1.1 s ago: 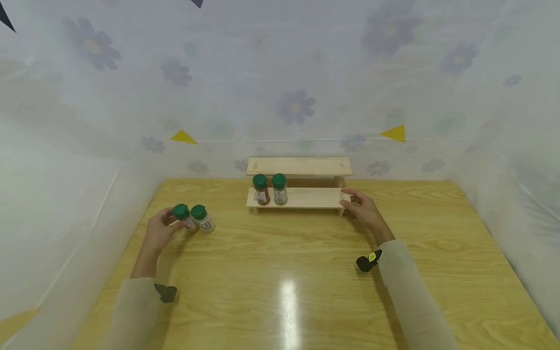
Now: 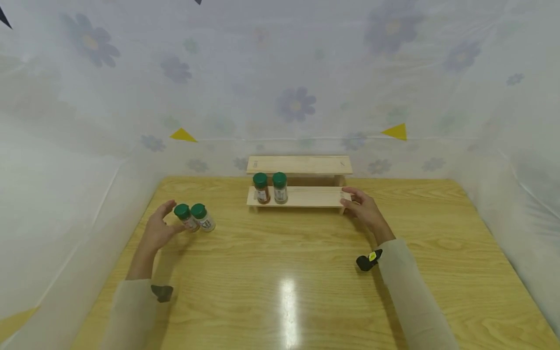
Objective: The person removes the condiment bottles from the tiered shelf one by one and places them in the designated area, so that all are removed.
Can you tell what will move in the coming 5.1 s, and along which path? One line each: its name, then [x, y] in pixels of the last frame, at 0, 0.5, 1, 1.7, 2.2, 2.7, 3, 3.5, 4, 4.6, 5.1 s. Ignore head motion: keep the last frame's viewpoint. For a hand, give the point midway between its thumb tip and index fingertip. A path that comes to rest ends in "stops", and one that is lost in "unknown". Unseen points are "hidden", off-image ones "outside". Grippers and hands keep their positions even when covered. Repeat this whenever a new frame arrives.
green-capped bottle of red spice: [262, 188] [262, 188] [262, 188] [262, 189] [259, 189] [251, 198] [241, 211] [221, 233] [203, 240] [198, 237] [199, 237]
left hand: [183, 212] [195, 193] [242, 181] [268, 187] [265, 188] [257, 199] [247, 214] [228, 236] [210, 242] [204, 237] [204, 235]

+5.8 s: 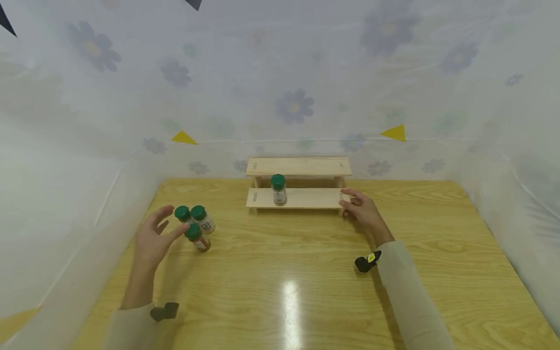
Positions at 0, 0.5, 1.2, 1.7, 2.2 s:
green-capped bottle of pale spice: [279, 190] [279, 190] [280, 190] [279, 190] [265, 190]
left hand: [183, 215] [230, 191] [280, 185] [284, 186] [270, 188]

